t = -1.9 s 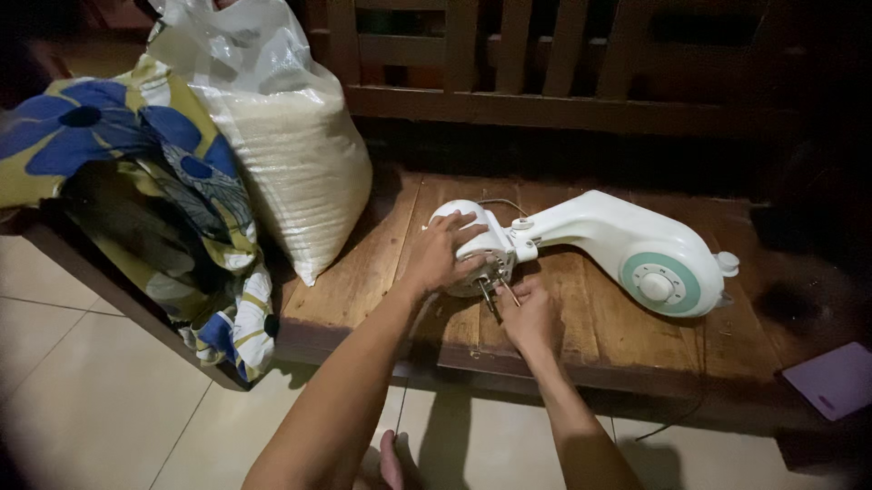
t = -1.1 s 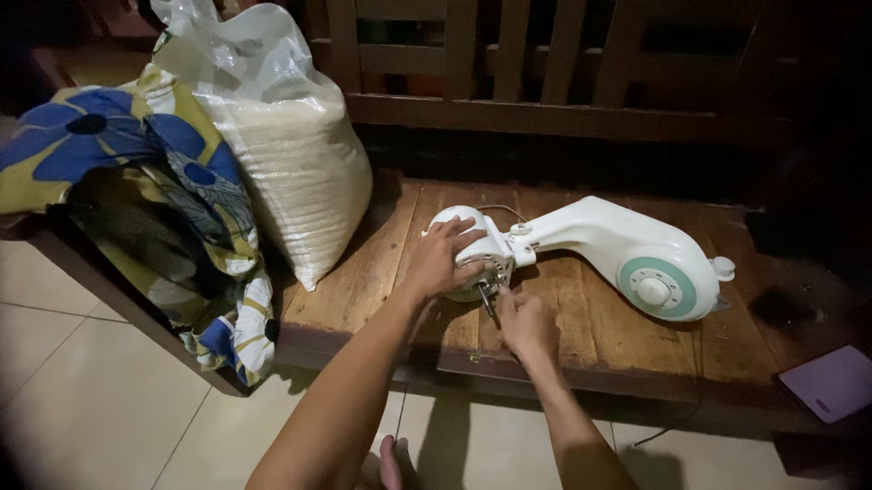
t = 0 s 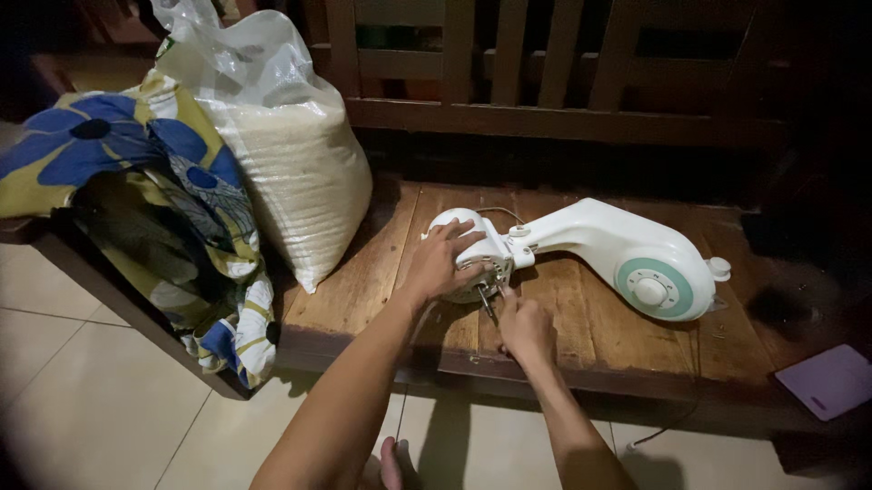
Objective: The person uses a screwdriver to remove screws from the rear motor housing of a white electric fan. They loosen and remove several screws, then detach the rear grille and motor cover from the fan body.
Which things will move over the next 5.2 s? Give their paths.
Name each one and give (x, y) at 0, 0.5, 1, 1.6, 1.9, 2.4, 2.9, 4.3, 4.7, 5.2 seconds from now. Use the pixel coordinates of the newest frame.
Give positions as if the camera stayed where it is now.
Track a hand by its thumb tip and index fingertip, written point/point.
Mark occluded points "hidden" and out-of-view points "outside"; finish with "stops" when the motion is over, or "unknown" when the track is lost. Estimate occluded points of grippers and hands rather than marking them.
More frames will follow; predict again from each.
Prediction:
small gold screwdriver: (507, 297) (508, 303) (508, 295) (509, 305) (504, 298) (506, 300) (503, 297) (551, 305) (514, 306) (535, 217)
left hand: (486, 269)/(480, 233) (486, 269)/(483, 233) (487, 268)/(483, 233) (484, 268)/(481, 233) (482, 268)/(483, 233) (486, 270)/(481, 234) (486, 271)/(482, 234) (488, 269)/(482, 234) (486, 269)/(480, 233) (499, 206)/(504, 185)
right hand: (505, 289)/(505, 316) (497, 298)/(506, 310) (502, 292)/(499, 312) (499, 301)/(508, 313) (501, 295)/(501, 311) (497, 301)/(505, 310) (498, 295)/(510, 302) (533, 300)/(541, 294) (510, 311)/(512, 313) (524, 210)/(512, 218)

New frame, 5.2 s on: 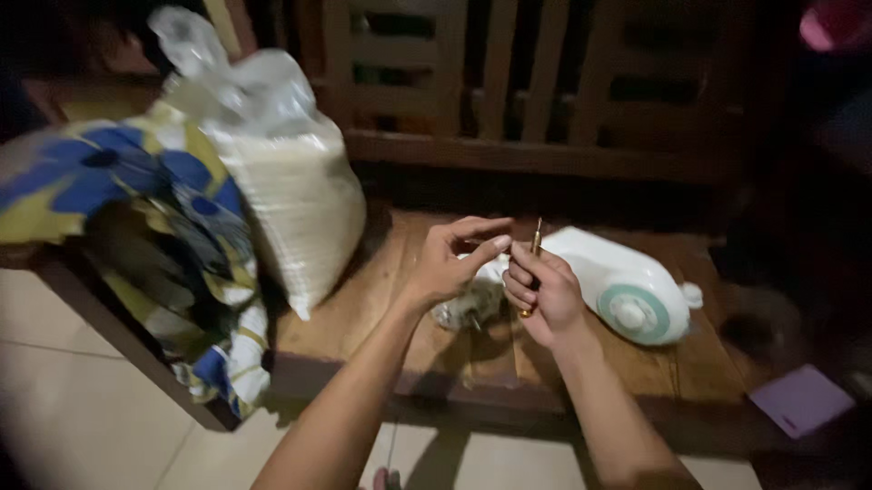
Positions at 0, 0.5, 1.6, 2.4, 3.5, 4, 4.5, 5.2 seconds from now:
small gold screwdriver: (534, 255) (465, 230) (408, 327) (369, 337) (358, 338) (473, 340) (494, 349) (490, 361)
small metal screw: (512, 241) (440, 215) (362, 336) (341, 340) (335, 348) hidden hidden hidden
left hand: (502, 245)/(506, 226) (425, 224)/(437, 209) (357, 337)/(361, 331) (335, 344)/(333, 335) (324, 356)/(324, 340) (430, 345)/(430, 319) (448, 354)/(464, 294) (439, 312)/(483, 285)
right hand: (524, 248)/(514, 255) (456, 219)/(446, 233) (393, 334)/(407, 333) (358, 346)/(360, 341) (345, 351)/(351, 342) (461, 339)/(451, 344) (498, 357)/(495, 351) (481, 355)/(481, 344)

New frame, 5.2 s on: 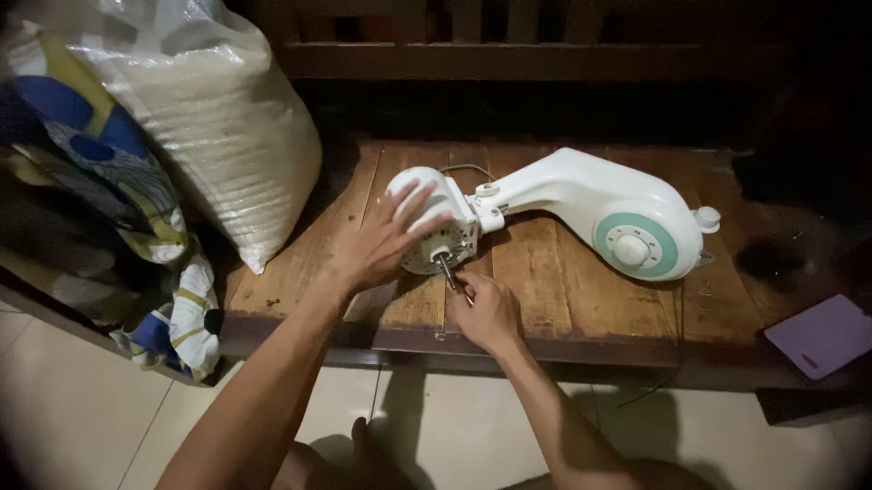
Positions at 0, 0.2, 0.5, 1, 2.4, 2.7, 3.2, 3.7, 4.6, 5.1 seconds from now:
white electric fan body: (552, 180) (552, 180) (553, 173) (546, 158) (551, 152) (545, 151) (540, 154) (535, 149) stops
small gold screwdriver: (466, 295) (468, 293) (472, 277) (479, 270) (484, 237) (479, 228) (484, 223) (478, 218) (489, 221) (492, 219)
left hand: (406, 244)/(453, 209) (409, 276)/(455, 209) (405, 257)/(460, 190) (426, 245)/(455, 166) (425, 237)/(454, 157) (420, 241)/(450, 154) (418, 234)/(447, 156) stops
right hand: (455, 290)/(456, 277) (456, 288)/(458, 278) (472, 283)/(469, 281) (473, 270)/(475, 258) (482, 230)/(471, 240) (489, 230)/(497, 252) (490, 230)/(491, 243) (503, 221)/(483, 210) (477, 227)/(485, 216) (484, 219)/(501, 223)

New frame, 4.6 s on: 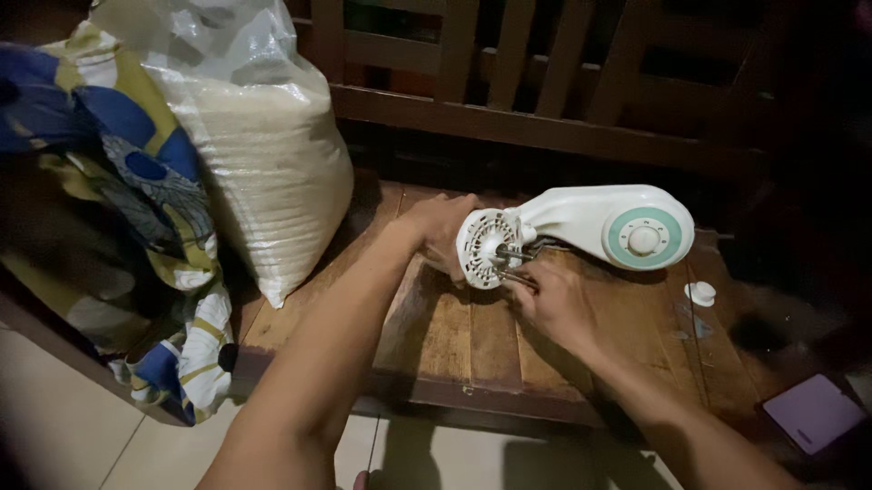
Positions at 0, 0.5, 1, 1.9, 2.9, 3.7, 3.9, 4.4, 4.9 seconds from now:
right hand: (508, 285)/(514, 275) (514, 278)/(529, 283) (523, 281)/(532, 289) (520, 284)/(532, 308) (517, 284)/(528, 305) (513, 288)/(523, 294) (515, 288)/(523, 296) (515, 292)/(528, 296) (508, 295)/(521, 310)

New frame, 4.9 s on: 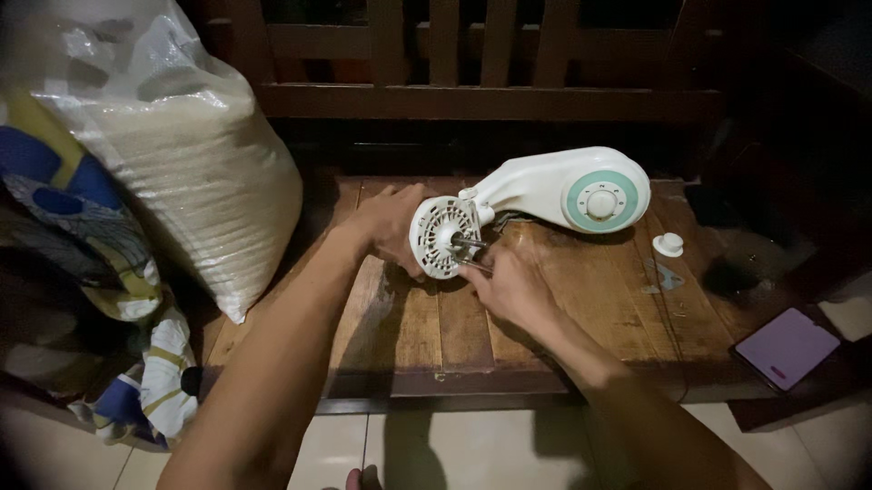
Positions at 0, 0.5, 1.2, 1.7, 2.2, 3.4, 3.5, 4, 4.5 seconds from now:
small gold screwdriver: (478, 267) (467, 265) (482, 275) (479, 275) (462, 265) (454, 281) (453, 282) (451, 305) (450, 306)
left hand: (414, 277)/(421, 205) (414, 281)/(427, 201) (413, 281)/(426, 201) (414, 278)/(431, 197) (410, 282)/(414, 209) (411, 290)/(427, 203) (414, 291)/(423, 204) (425, 309)/(429, 220) (424, 310)/(420, 222)
right hand: (472, 275)/(487, 289) (476, 269)/(488, 289) (474, 279)/(485, 280) (475, 285)/(482, 275) (455, 268)/(462, 267) (444, 280)/(450, 263) (447, 282)/(451, 265) (457, 300)/(460, 290) (457, 308)/(457, 295)

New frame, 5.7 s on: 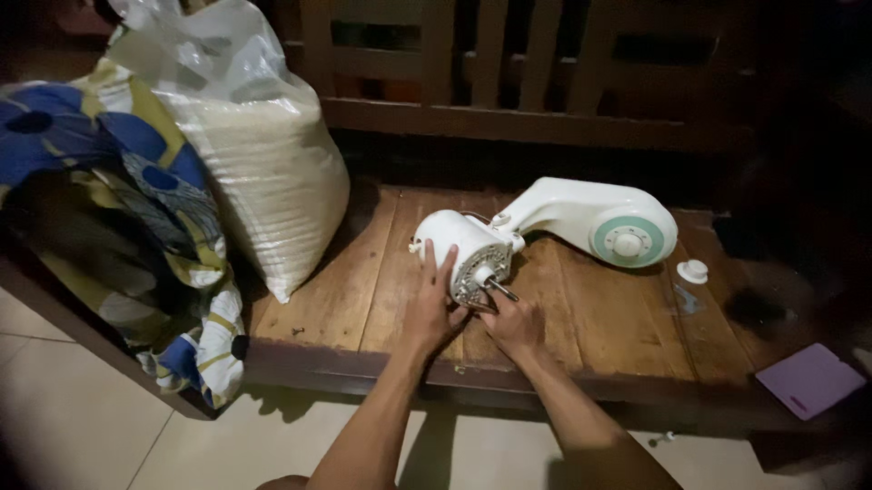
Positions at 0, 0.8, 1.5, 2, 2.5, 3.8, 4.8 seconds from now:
white electric fan body: (548, 206) (542, 202) (559, 229) (558, 226) (561, 227) (559, 218) (557, 217)
small gold screwdriver: (480, 308) (510, 318) (512, 324) (506, 311) (501, 310) (502, 312) (500, 318)
left hand: (466, 312)/(451, 244) (463, 298)/(455, 250) (452, 288)/(431, 248) stops
right hand: (479, 305)/(488, 290) (515, 306)/(506, 299) (491, 294)/(484, 300) (489, 299)/(476, 306) (481, 297)/(474, 303) stops

